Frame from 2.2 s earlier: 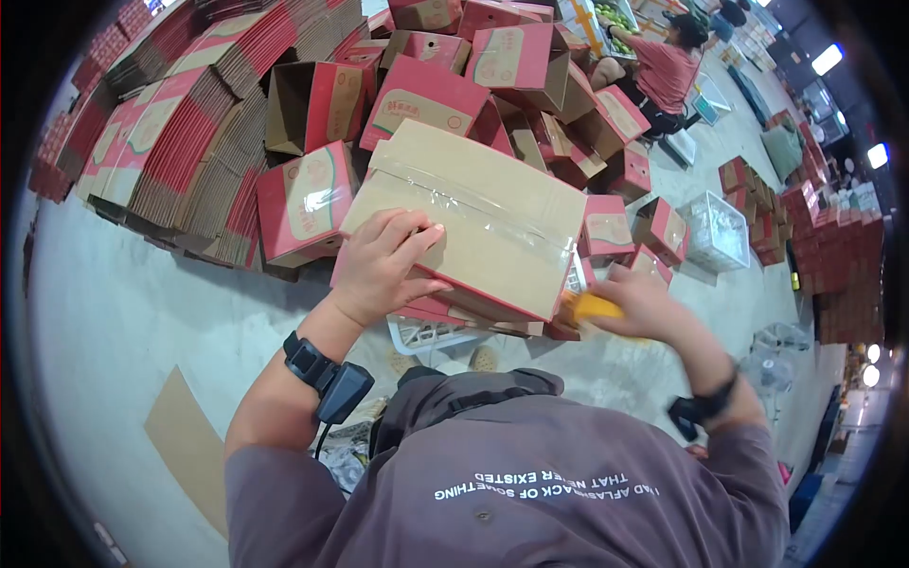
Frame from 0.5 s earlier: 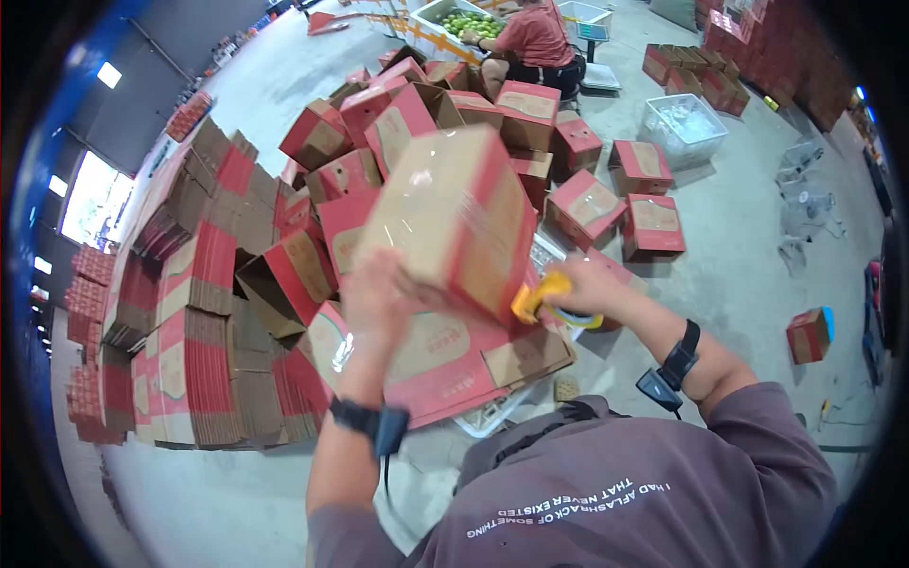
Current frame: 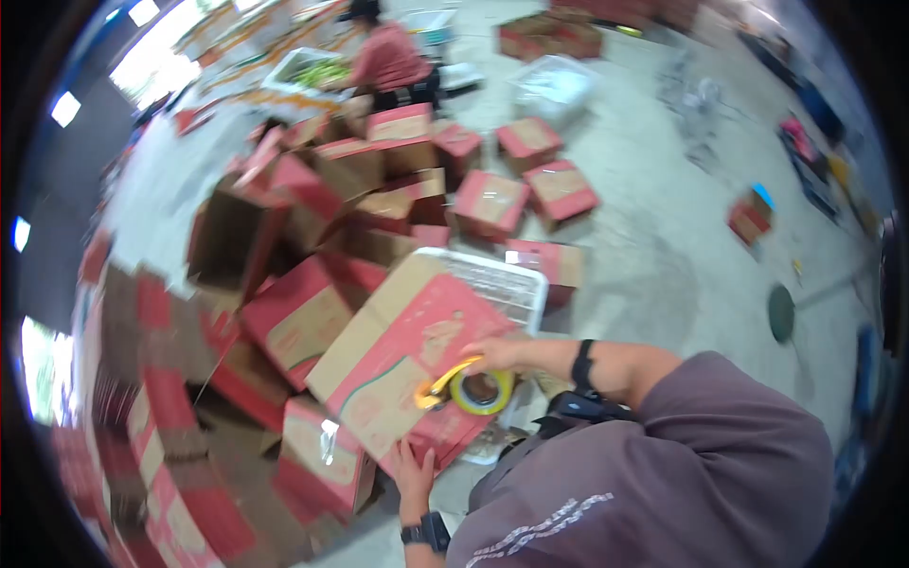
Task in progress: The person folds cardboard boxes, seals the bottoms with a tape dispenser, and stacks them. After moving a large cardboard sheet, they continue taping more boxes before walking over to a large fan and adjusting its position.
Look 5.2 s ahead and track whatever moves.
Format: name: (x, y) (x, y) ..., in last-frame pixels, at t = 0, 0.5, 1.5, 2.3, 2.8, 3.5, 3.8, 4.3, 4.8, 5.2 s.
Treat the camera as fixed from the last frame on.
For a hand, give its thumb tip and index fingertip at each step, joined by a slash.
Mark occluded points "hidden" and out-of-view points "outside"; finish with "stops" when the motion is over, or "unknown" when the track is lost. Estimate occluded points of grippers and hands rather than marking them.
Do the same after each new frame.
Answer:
yellow tape dispenser: (469, 386) (503, 391) hidden hidden hidden hidden hidden hidden hidden hidden
left hand: (434, 454)/(405, 438) (502, 411)/(494, 385) (561, 326)/(553, 322) (676, 246)/(669, 244) (724, 227)/(716, 227) (780, 247)/(772, 246) (787, 254)/(777, 254) (794, 274)/(783, 273) (797, 305)/(780, 296) (796, 308)/(778, 294)
right hand: (465, 374)/(460, 358) (582, 392)/(580, 374) (710, 377)/(707, 382) (759, 367)/(753, 376) (796, 317)/(792, 324) (827, 325)/(826, 333) (837, 295)/(837, 306) (834, 278)/(836, 290) (831, 284)/(834, 296) (833, 286)/(833, 291)

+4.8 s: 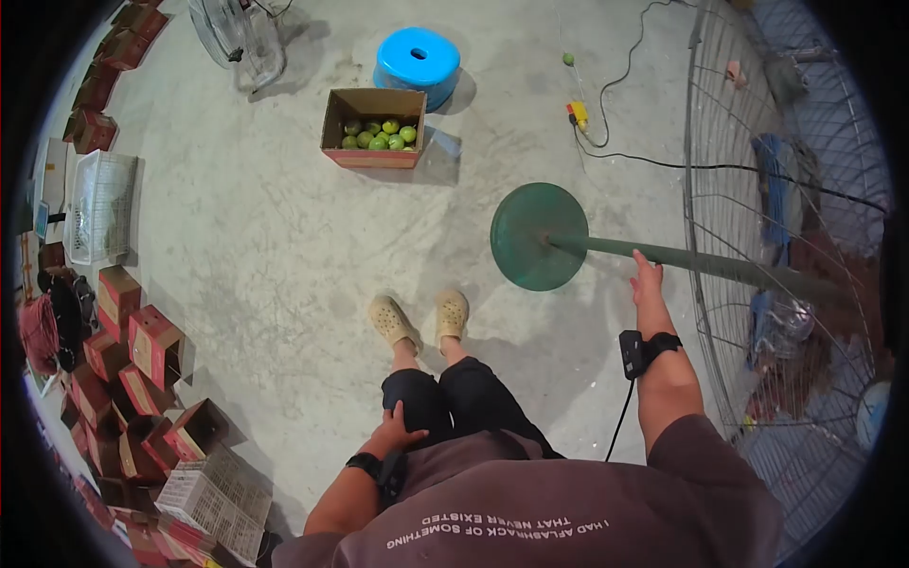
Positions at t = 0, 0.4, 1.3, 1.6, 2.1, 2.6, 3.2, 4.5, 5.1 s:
large green pedestal fan: (682, 258) (681, 259) (675, 282) (679, 281) (681, 293) (679, 275) (670, 282) (683, 279) (661, 276)
right hand: (633, 250)/(653, 258) (649, 238)/(650, 242) (649, 266)/(652, 269) (666, 261)/(668, 263) (658, 276)/(664, 275) (656, 263)/(662, 259) (648, 272)/(655, 264) (638, 275)/(642, 265) (477, 297)/(482, 282)

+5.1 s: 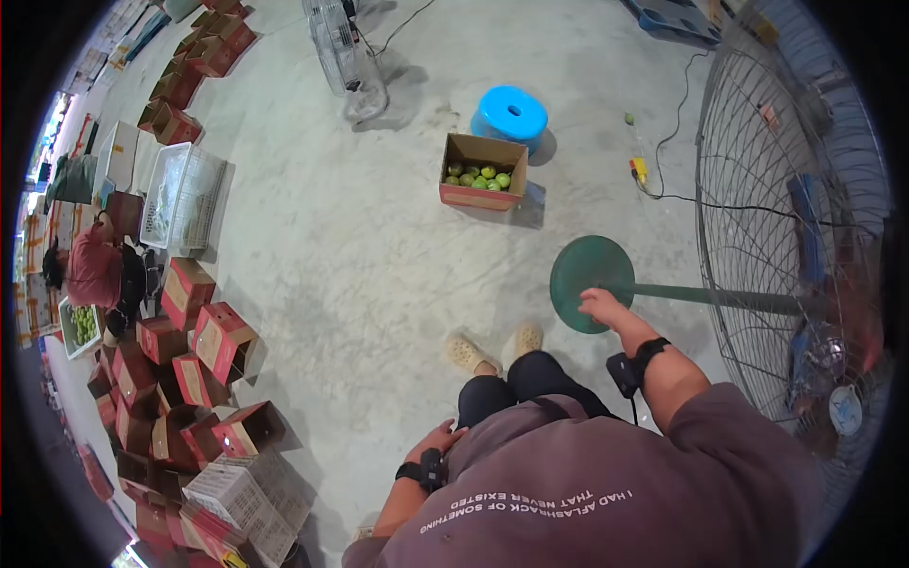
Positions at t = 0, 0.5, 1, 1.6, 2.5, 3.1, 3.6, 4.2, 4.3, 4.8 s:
left hand: (467, 431)/(450, 422) (446, 398)/(439, 388) (428, 388)/(425, 393) (342, 493)/(348, 493) (417, 528)/(429, 516) outside/(349, 567) outside outside outside outside
right hand: (581, 307)/(582, 298) (520, 263)/(522, 255) (482, 226)/(481, 219) (331, 317)/(330, 309) (248, 481)/(250, 475) (226, 498)/(225, 491) (227, 553)/(220, 541) (232, 559)/(225, 545) (232, 557)/(224, 543) (220, 548)/(219, 539)

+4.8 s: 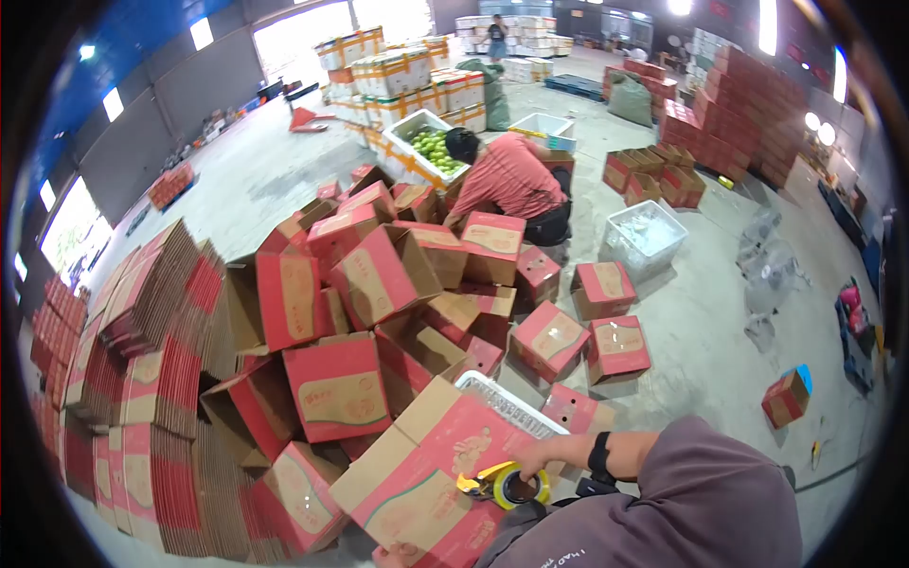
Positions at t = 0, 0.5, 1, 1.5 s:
yellow tape dispenser: (510, 484) (627, 328) (535, 503) (488, 414)
flat red and brown cardboard box: (430, 479) (435, 477) (441, 541) (441, 485)
left hand: (394, 546)/(391, 544) (356, 556)/(342, 540) (294, 531)/(273, 523) (316, 541)/(294, 523)
right hand: (525, 480)/(519, 469) (629, 342)/(622, 328) (568, 527)/(518, 480) (502, 436)/(485, 389)

